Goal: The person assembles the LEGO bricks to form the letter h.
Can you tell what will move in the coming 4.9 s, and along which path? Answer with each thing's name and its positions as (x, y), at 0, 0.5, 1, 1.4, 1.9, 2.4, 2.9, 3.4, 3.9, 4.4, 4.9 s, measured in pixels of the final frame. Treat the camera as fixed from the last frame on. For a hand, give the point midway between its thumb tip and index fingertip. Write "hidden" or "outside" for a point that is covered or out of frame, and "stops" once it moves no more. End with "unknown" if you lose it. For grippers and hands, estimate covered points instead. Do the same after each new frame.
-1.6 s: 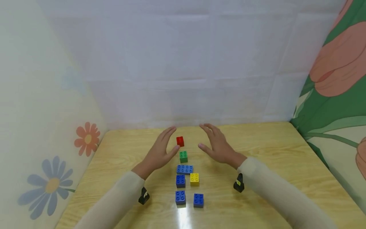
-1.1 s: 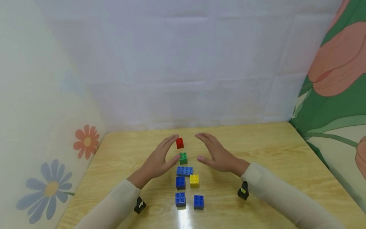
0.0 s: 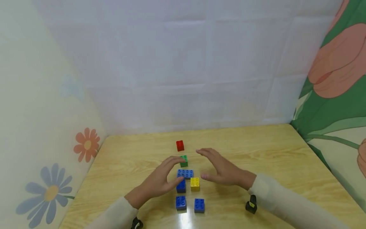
dark blue 2x2 brick: (200, 205) (200, 205) (200, 205) (200, 205) (200, 205) (200, 205) (199, 204) (199, 203) (200, 202) (198, 201) (195, 198)
left hand: (174, 168) (172, 177) (171, 186) (171, 190) (170, 197) (171, 200) (171, 201) stops
right hand: (187, 161) (187, 173) (188, 184) (189, 191) (189, 197) (188, 201) (187, 202) (188, 201) (188, 199) (187, 198) (183, 195)

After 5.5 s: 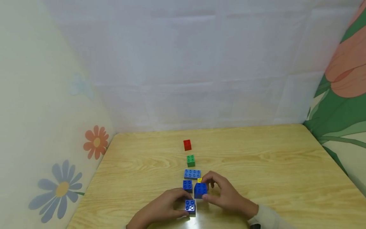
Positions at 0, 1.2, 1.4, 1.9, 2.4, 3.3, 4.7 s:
dark blue 2x2 brick: (201, 191) (195, 194) (195, 194) (193, 197) (192, 198) (192, 201) (192, 201)
right hand: (190, 187) (185, 190) (185, 191) (183, 194) (182, 196) (182, 198) (181, 199)

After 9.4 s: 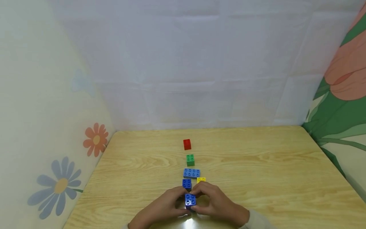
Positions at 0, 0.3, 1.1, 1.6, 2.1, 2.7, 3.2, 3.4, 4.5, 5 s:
dark blue 2x2 brick: hidden hidden (187, 209) (177, 203) (170, 192) (166, 187) stops
dark blue 2x2 brick: (190, 201) (191, 201) (186, 202) (176, 196) (169, 185) (164, 180) stops
left hand: (181, 202) (180, 203) (176, 201) (166, 197) (159, 187) (155, 181) (156, 173) (162, 174) (179, 179) (177, 180)
right hand: (179, 199) (179, 199) (184, 191) (187, 188) (190, 179) (190, 176) (189, 176) (190, 176) (189, 178) (189, 179)

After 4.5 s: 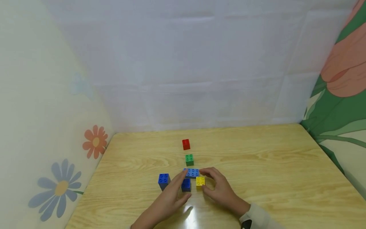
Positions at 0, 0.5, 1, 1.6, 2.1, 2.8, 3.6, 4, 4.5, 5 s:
dark blue 2x2 brick: (186, 185) (186, 185) (187, 186) (188, 188) (189, 187) (191, 189) (192, 192) stops
yellow 2x2 brick: (200, 183) (200, 183) (200, 183) (201, 183) (201, 180) (197, 179) (193, 182) stops

